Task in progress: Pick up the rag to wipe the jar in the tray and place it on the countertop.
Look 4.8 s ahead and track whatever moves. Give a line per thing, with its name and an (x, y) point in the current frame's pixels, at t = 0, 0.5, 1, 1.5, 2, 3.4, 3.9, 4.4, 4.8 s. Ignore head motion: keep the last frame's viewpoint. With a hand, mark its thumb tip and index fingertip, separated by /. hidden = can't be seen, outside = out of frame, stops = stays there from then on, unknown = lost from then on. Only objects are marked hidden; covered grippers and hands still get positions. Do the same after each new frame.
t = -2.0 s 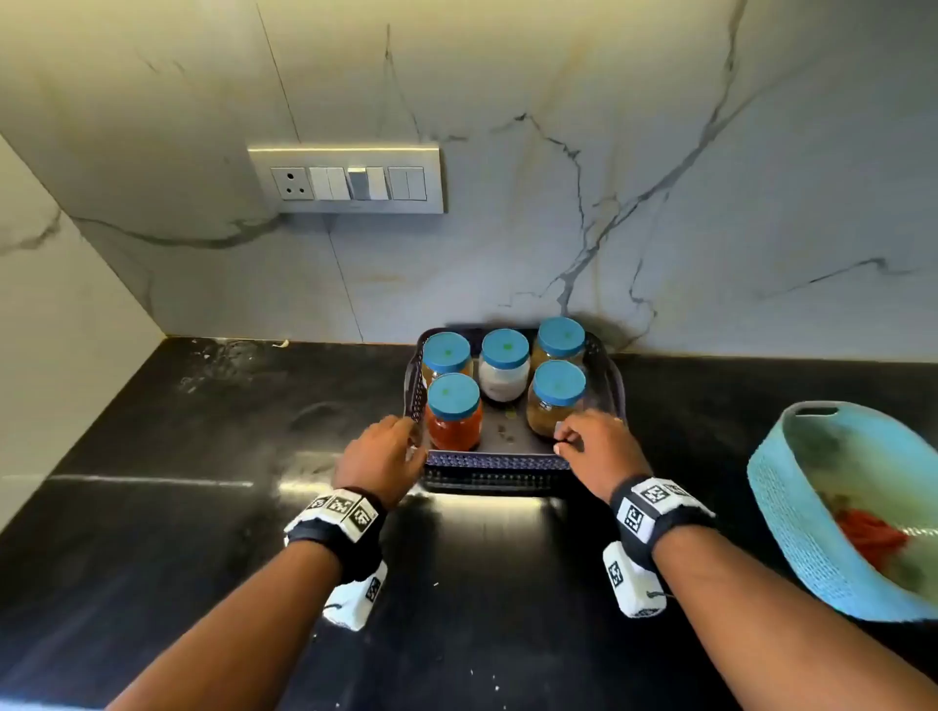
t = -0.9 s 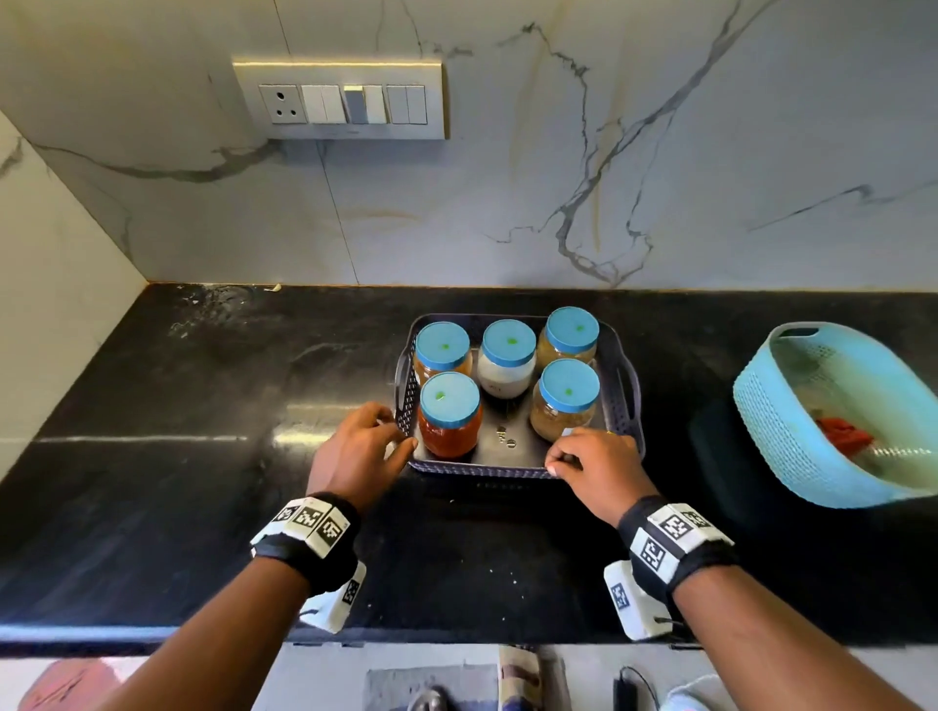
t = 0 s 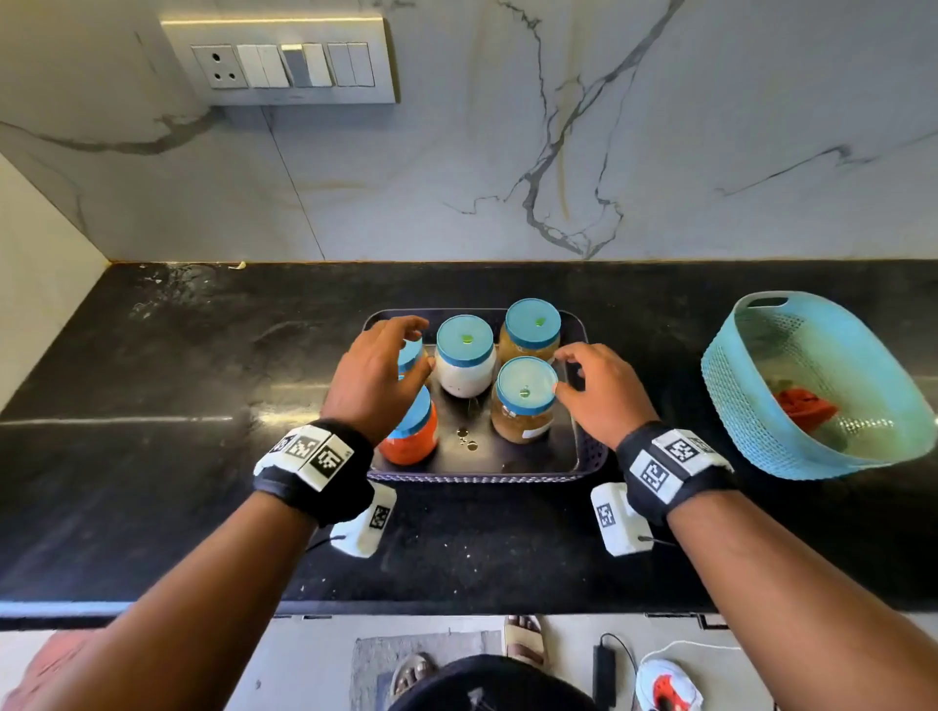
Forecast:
orange-red rag: (805, 408) (805, 408) (805, 408) (802, 416) (814, 346) (617, 404) (604, 316) (421, 334) (384, 339)
blue-lidded jar of brown spice: (523, 399) (523, 399) (523, 399) (523, 399) (523, 399) (532, 396) (516, 353) (409, 351) (373, 370)
left hand: (425, 365)/(421, 331) (537, 362)/(533, 328) (678, 366)/(686, 327) (657, 328)/(646, 322) (530, 332)/(541, 318) (549, 422)/(522, 358) (551, 389)/(503, 315) (445, 393)/(411, 302) (400, 423)/(382, 314)
right hand: (557, 388)/(556, 357) (744, 292)/(733, 294) (841, 373)/(819, 367) (816, 416)/(790, 413) (823, 382)/(808, 335) (622, 429)/(619, 379) (607, 353)/(619, 289) (452, 361)/(409, 317) (383, 358)/(373, 314)

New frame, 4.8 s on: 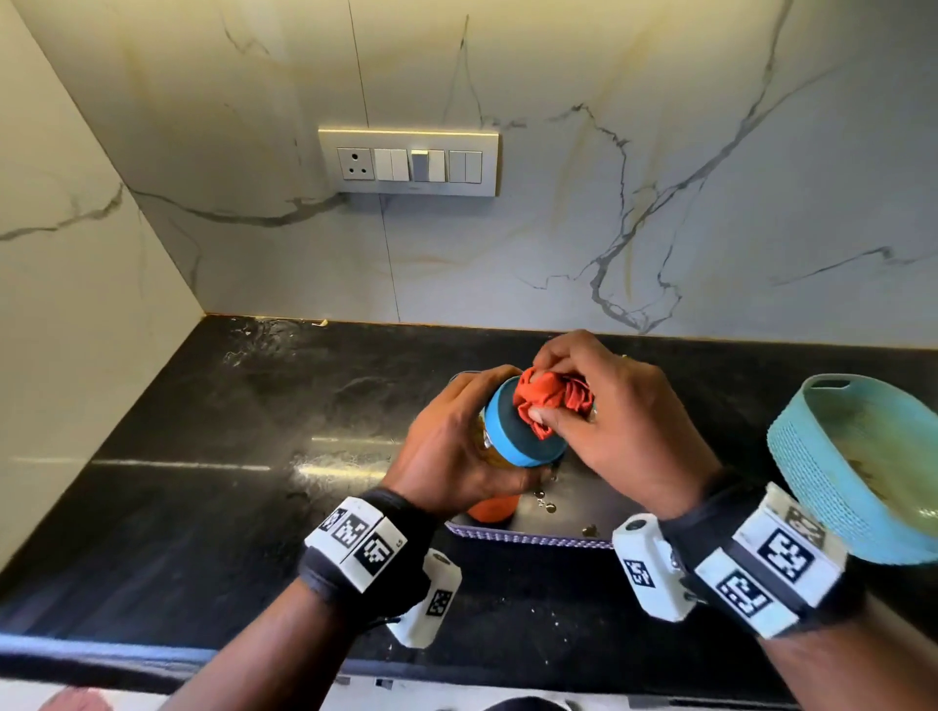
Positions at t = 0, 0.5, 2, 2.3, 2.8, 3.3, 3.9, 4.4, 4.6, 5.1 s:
orange-red rag: (551, 397) (504, 405) (603, 381) (645, 374) (610, 386) (619, 376) (590, 369) (644, 335) (587, 335) (584, 338)
blue-lidded jar of brown spice: (516, 425) (486, 438) (561, 369) (572, 380) (551, 376) (569, 399) (565, 402) (551, 396) (542, 386) (523, 367)
left hand: (547, 475)/(525, 375) (514, 487)/(501, 385) (595, 422)/(569, 320) (606, 435)/(576, 335) (602, 429)/(561, 330) (606, 452)/(574, 352) (607, 441)/(583, 358) (567, 345)/(542, 341) (549, 332)/(533, 330) (530, 320)/(519, 309)
right hand: (536, 415)/(535, 375) (501, 409)/(490, 383) (614, 404)/(586, 389) (662, 391)/(632, 384) (620, 415)/(590, 403) (616, 394)/(604, 378) (582, 392)/(571, 373) (632, 349)/(628, 319) (591, 366)/(577, 344) (574, 363)/(566, 317)

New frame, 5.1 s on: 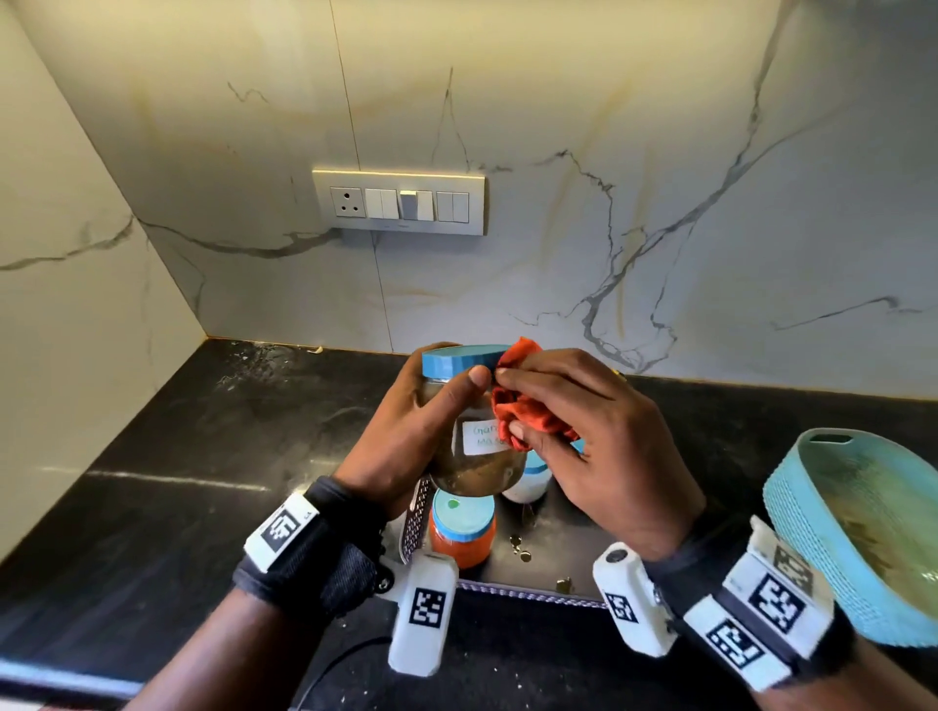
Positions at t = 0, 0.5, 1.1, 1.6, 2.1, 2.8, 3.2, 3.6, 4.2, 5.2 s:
orange-red rag: (525, 399) (521, 386) (496, 449) (488, 461) (437, 422) (407, 424) (413, 390) (366, 439) (344, 465) (308, 495)
blue-lidded jar of brown spice: (472, 421) (473, 402) (460, 417) (448, 423) (397, 433) (375, 445) (355, 450) (311, 450) (302, 455) (307, 462)
left hand: (476, 375)/(476, 359) (474, 348)/(474, 349) (457, 363)/(468, 367) (437, 365)/(480, 380) (400, 380)/(411, 379) (348, 390)/(376, 386) (330, 393)/(364, 393) (276, 392)/(338, 391) (274, 400)/(337, 406) (292, 410)/(329, 409)
right hand: (520, 421)/(511, 374) (522, 405)/(509, 388) (501, 451)/(485, 439) (495, 455)/(477, 447) (431, 434)/(423, 407) (404, 443)/(389, 424) (396, 400)/(390, 379) (363, 458)/(347, 439) (344, 482)/(328, 455) (312, 497)/(298, 485)

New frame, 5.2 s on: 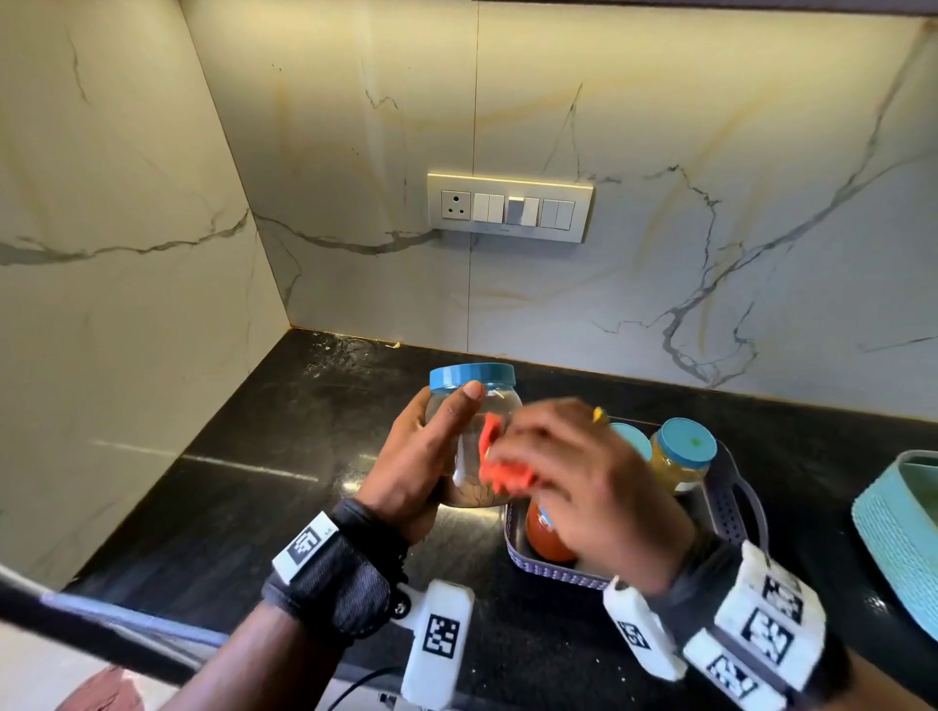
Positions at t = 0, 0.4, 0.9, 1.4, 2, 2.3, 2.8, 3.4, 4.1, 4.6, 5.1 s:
orange-red rag: (503, 460) (498, 469) (534, 435) (565, 379) (632, 399) (705, 372) (732, 424) (765, 427) (781, 372) (754, 357) (685, 393)
blue-lidded jar of brown spice: (473, 435) (457, 415) (463, 404) (504, 421) (573, 399) (629, 396) (697, 378) (703, 389) (685, 376) (682, 362) (634, 386)
left hand: (477, 384)/(480, 390) (442, 363)/(473, 372) (448, 346)/(487, 358) (510, 389)/(512, 379) (579, 359)/(567, 364) (639, 355)/(624, 358) (697, 335)/(705, 352) (729, 347)/(700, 354) (698, 326)/(674, 332) (681, 319)/(708, 326) (659, 340)/(615, 341)
right hand: (508, 462)/(492, 451) (505, 481)/(486, 459) (519, 446)/(517, 420) (556, 385)/(550, 365) (626, 413)/(616, 392) (685, 384)/(685, 364) (730, 432)/(722, 410) (765, 434)/(757, 417) (758, 385)/(764, 366) (730, 368)/(734, 351) (698, 401)/(677, 388)

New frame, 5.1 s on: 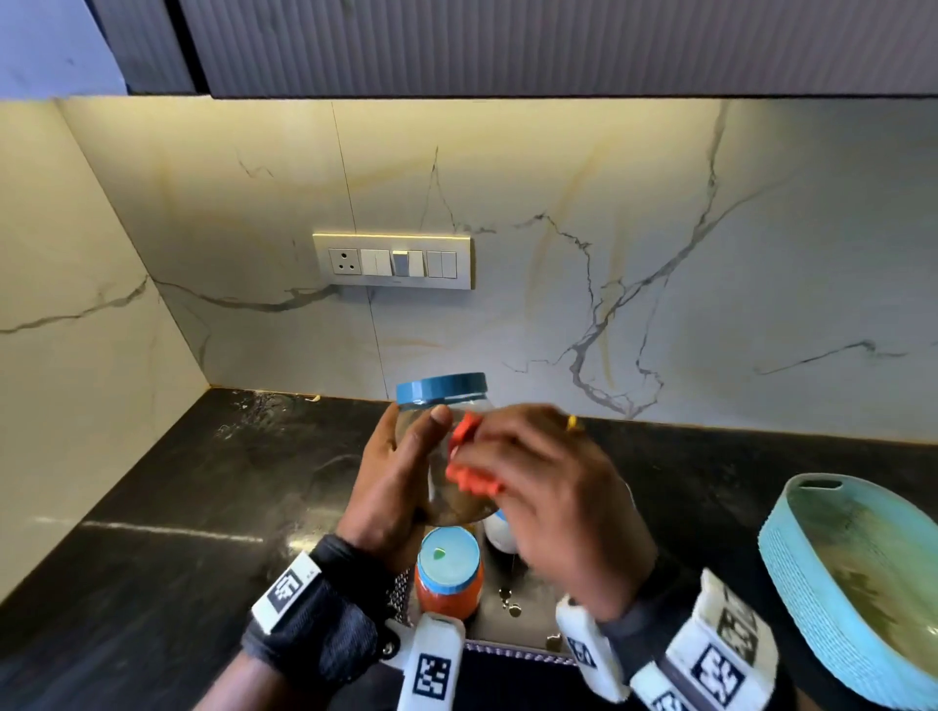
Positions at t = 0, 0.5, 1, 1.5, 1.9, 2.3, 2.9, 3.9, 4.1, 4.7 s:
orange-red rag: (471, 457) (536, 466) (534, 440) (535, 432) (499, 486) (525, 465) (512, 444) (486, 447) (477, 453) (441, 484)
blue-lidded jar of brown spice: (447, 447) (448, 440) (484, 466) (483, 463) (457, 446) (453, 457) (438, 463) (403, 493) (399, 503) (408, 461)
left hand: (446, 404)/(447, 397) (426, 410)/(477, 392) (495, 421)/(493, 416) (486, 414)/(512, 412) (450, 419)/(481, 410) (465, 406)/(473, 409) (438, 418)/(454, 400) (415, 467)/(417, 419) (407, 473)/(422, 428) (415, 424)/(414, 408)
right hand: (484, 465)/(460, 453) (518, 482)/(519, 454) (526, 447)/(519, 423) (525, 444)/(517, 421) (514, 488)/(490, 473) (510, 472)/(502, 450) (496, 451)/(491, 430) (469, 452)/(464, 439) (467, 456)/(455, 441) (437, 489)/(430, 463)

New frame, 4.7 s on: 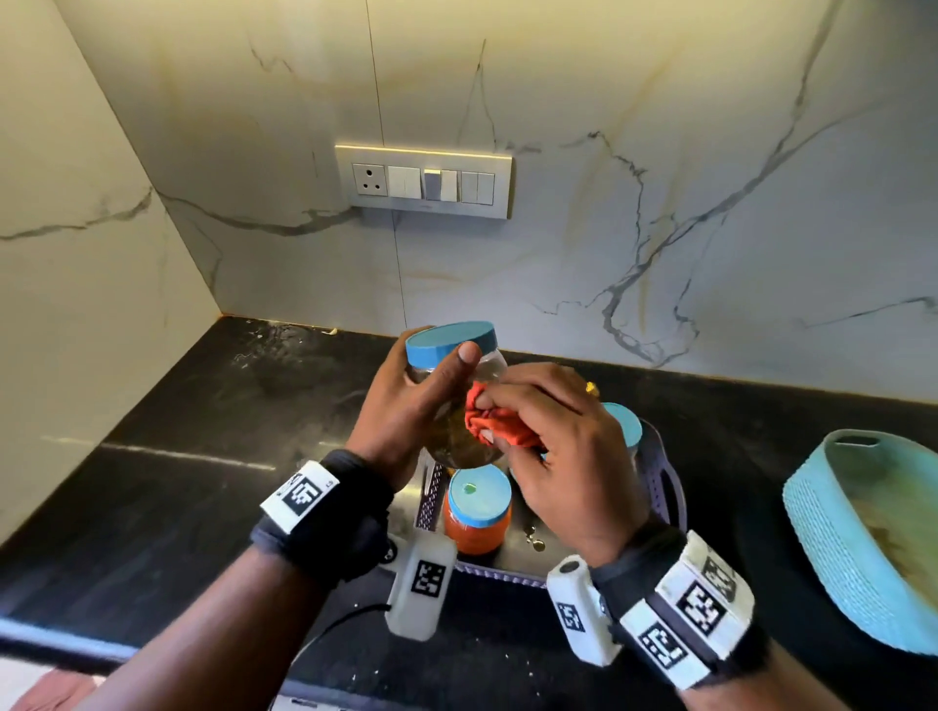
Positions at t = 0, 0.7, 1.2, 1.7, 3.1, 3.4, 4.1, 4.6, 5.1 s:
orange-red rag: (497, 418) (377, 486) (352, 495) (334, 494) (616, 509) (622, 509) (628, 401) (595, 443) (608, 437)
blue-lidded jar of brown spice: (460, 393) (239, 452) (195, 473) stops
blue-lidded jar of red spice: (478, 509) (478, 509) (478, 509) (478, 509) (480, 505) (481, 479) (539, 456) (533, 433) (543, 440)
left hand: (471, 353)/(460, 339) (272, 461)/(247, 406) (207, 481)/(194, 436) (185, 425)/(155, 384) (502, 533)/(458, 458) (515, 506)/(479, 455) (571, 505)/(547, 406) (576, 491)/(548, 390) (572, 495)/(555, 395)
right hand: (491, 423)/(486, 395) (363, 503)/(359, 483) (338, 515)/(335, 494) (324, 516)/(316, 493) (598, 517)/(604, 493) (605, 517)/(607, 493) (621, 404)/(619, 390) (600, 451)/(586, 436) (612, 447)/(597, 436)

